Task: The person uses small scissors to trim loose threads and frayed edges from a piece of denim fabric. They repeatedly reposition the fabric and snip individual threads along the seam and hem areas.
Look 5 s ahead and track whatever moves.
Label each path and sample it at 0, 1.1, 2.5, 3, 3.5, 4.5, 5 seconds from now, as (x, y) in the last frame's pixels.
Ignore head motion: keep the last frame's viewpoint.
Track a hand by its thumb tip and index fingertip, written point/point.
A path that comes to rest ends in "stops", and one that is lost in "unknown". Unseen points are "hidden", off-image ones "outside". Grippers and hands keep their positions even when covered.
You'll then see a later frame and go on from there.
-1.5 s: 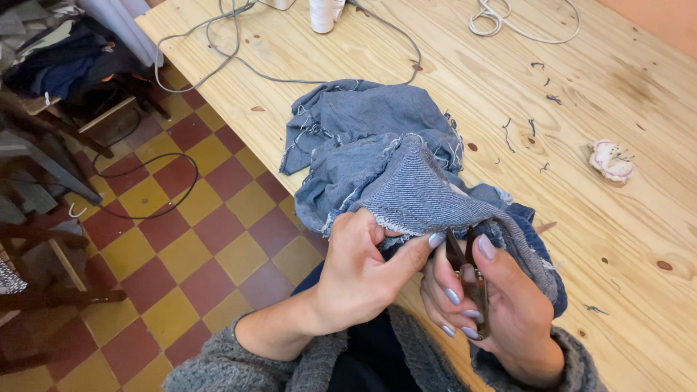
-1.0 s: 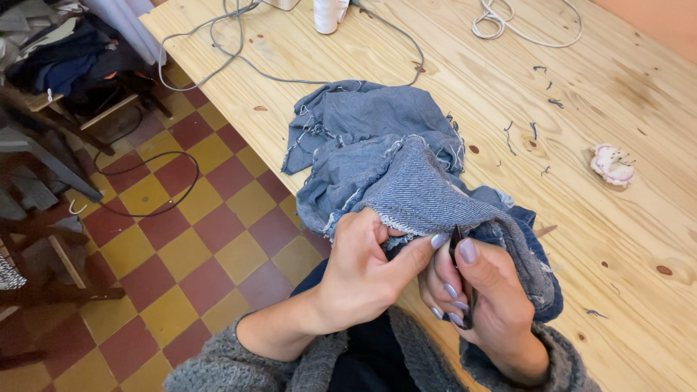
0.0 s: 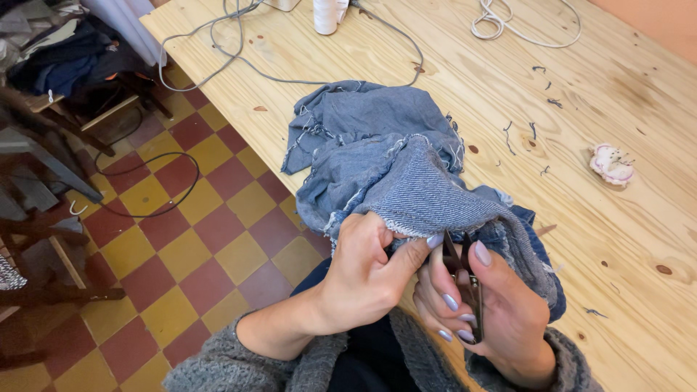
frayed blue denim fabric: (400, 181) (400, 181) (414, 178) (415, 178) (410, 180) stops
small metal thread snips: (467, 285) (460, 277) (490, 301) (481, 282) (481, 291) (487, 297) (476, 288)
left hand: (432, 230)/(426, 245) (436, 229)/(432, 244) (454, 247)/(437, 239) (459, 248)/(440, 238) (468, 245)/(450, 287) (441, 243)/(418, 226) (444, 242)/(428, 222)
right hand: (478, 252)/(451, 300) (468, 252)/(450, 297) (484, 267)/(440, 295) (495, 274)/(455, 285) (504, 257)/(458, 299) (500, 258)/(467, 309) (503, 260)/(456, 296)

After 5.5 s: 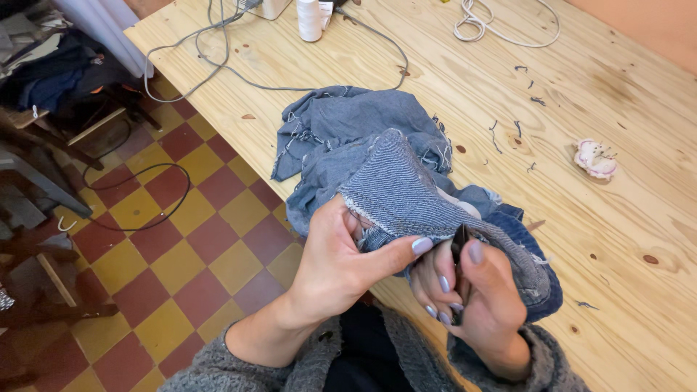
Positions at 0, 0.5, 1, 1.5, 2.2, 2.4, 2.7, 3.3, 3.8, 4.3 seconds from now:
frayed blue denim fabric: (387, 180) (387, 180) (385, 180) (383, 180) (385, 183) (378, 187) (369, 200) (379, 187) stops
small metal thread snips: (460, 272) (476, 287) (474, 289) (453, 277) (454, 277) (463, 296) (442, 301) (445, 293) (445, 290) (448, 295)
left hand: (427, 238)/(407, 224) (428, 239)/(408, 215) (426, 238)/(412, 218) (438, 238)/(423, 268) (430, 234)/(411, 220) (408, 237)/(402, 195) (402, 257)/(395, 246) (407, 245)/(410, 214) (414, 238)/(414, 228) (414, 244)/(411, 245)
right hand: (473, 248)/(448, 287) (482, 244)/(462, 301) (477, 243)/(462, 304) (471, 258)/(433, 289) (467, 250)/(443, 290) (485, 264)/(446, 310) (458, 268)/(422, 313) (465, 260)/(423, 302) (460, 253)/(421, 299) (461, 257)/(426, 306)

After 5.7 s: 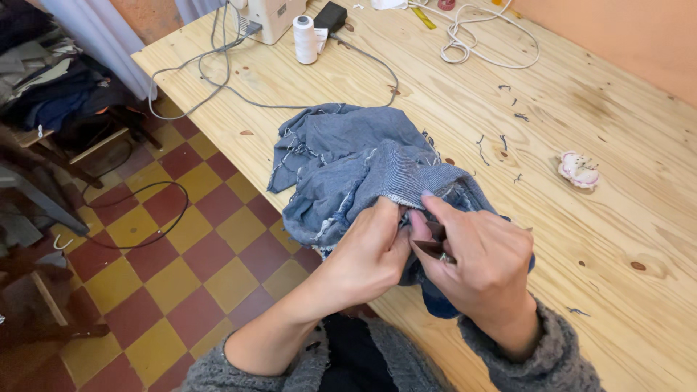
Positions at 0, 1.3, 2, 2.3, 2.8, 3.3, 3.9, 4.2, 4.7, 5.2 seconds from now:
small metal thread snips: (441, 249) (478, 202) (475, 240) (475, 234) (458, 247) (455, 240) (487, 226) (475, 217) (495, 225) (490, 232)
left hand: (405, 228)/(401, 227) (405, 218)/(417, 204) (433, 234)/(441, 236) (425, 229)/(440, 210) (427, 226)/(444, 201) (431, 225)/(443, 200) (435, 231)/(448, 200) (434, 232)/(416, 222) (438, 224)/(434, 238) (446, 233)/(439, 242)
right hand: (417, 212)/(428, 201) (440, 201)/(438, 198) (457, 226)/(457, 226) (450, 225)/(449, 216) (451, 251)/(433, 258) (448, 246)/(443, 268) (466, 215)/(463, 210) (440, 213)/(445, 219) (465, 209)/(466, 218) (464, 216)/(463, 220)

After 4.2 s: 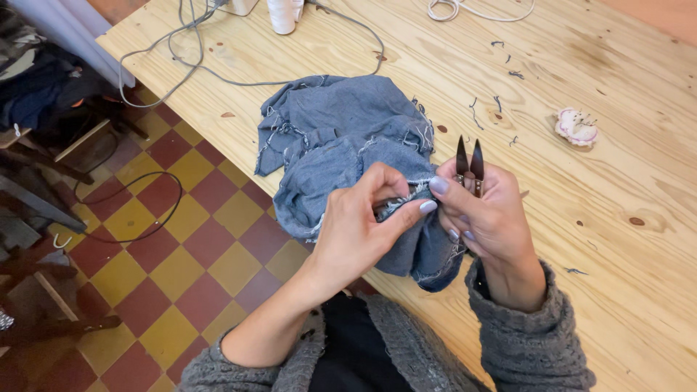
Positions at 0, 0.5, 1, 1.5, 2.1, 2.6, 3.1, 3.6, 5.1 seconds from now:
frayed blue denim fabric: (355, 160) (356, 158) (361, 158) (356, 141) (362, 135) (363, 139) (363, 147) (362, 152) (354, 147)
small metal thread snips: (469, 183) (491, 189) (486, 197) (463, 211) (449, 229) (456, 237) (459, 238) (438, 230) (473, 180)
left hand: (425, 203)/(406, 194) (429, 193)/(426, 209) (438, 203)/(431, 212) (408, 213)/(420, 217) (393, 196)/(403, 208) (398, 199)/(407, 210) (401, 207)/(410, 216) (402, 218)/(410, 228) (383, 192)/(383, 211)
right hand: (432, 181)/(438, 187) (458, 175)/(460, 185) (457, 182)/(457, 187) (439, 200)/(439, 202) (443, 234)/(428, 264) (446, 241)/(431, 272) (448, 242)/(435, 273) (444, 235)/(417, 265) (450, 167)/(444, 176)

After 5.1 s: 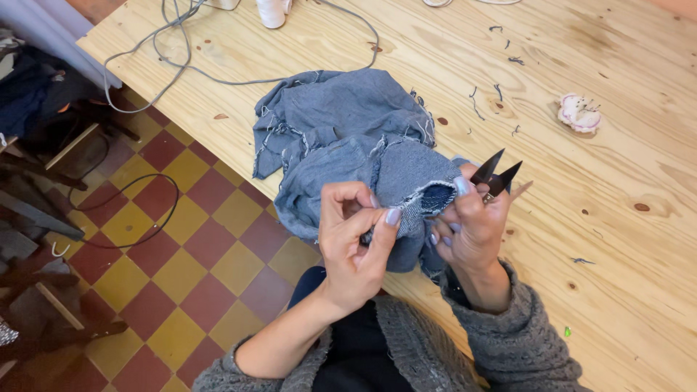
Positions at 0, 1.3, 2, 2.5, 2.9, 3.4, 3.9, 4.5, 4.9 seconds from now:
frayed blue denim fabric: (357, 161) (370, 176) (383, 174) (366, 181) (370, 182) (367, 181) (353, 179) stops
small metal thread snips: (484, 189) (525, 182) (620, 127) hidden hidden hidden (601, 173) (442, 294) (449, 295)
left hand: (392, 211)/(392, 230) (372, 195)/(361, 218) (287, 174)/(307, 172) (357, 243)/(360, 247) (372, 232)/(380, 237) (378, 234)/(383, 226) (386, 239)/(381, 234) (397, 240)/(348, 263) (390, 241)/(378, 244)
right hand: (458, 176)/(451, 185) (501, 161)/(489, 167) (551, 125)/(588, 151) (608, 96)/(634, 118) (613, 100)/(626, 93) (595, 104)/(625, 122) (625, 152)/(582, 159) (429, 267)/(414, 289) (435, 267)/(419, 295)

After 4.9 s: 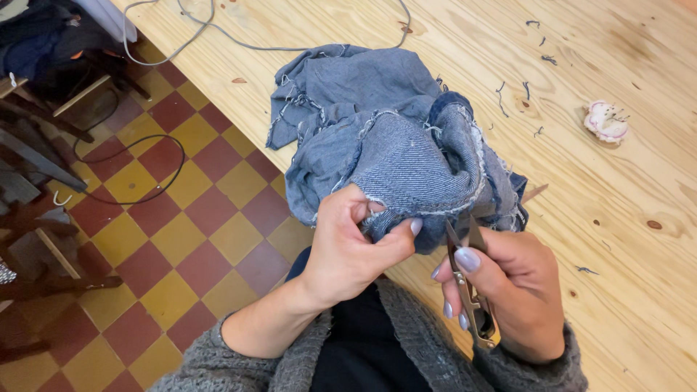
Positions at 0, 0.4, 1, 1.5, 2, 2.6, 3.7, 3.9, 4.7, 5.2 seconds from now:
small metal thread snips: (472, 281) (478, 278) (509, 222) (504, 227) (468, 216) (470, 225) (536, 247) (498, 263) (488, 236) (461, 242)
left hand: (414, 220)/(402, 221) (412, 210)/(383, 228) (410, 227)/(401, 226) (434, 205)/(356, 230) (436, 217)/(370, 215) (437, 226)/(359, 206) (435, 204)/(395, 220) (433, 205)/(404, 224) (438, 209)/(370, 233) (441, 213)/(379, 240)
right hand: (461, 251)/(438, 277) (476, 251)/(448, 269) (516, 197)/(483, 200) (502, 189)/(478, 207) (487, 191)/(474, 188) (494, 195)/(476, 189) (507, 223)/(505, 207) (473, 240)/(462, 257) (469, 229)/(459, 252) (476, 235)/(455, 258)

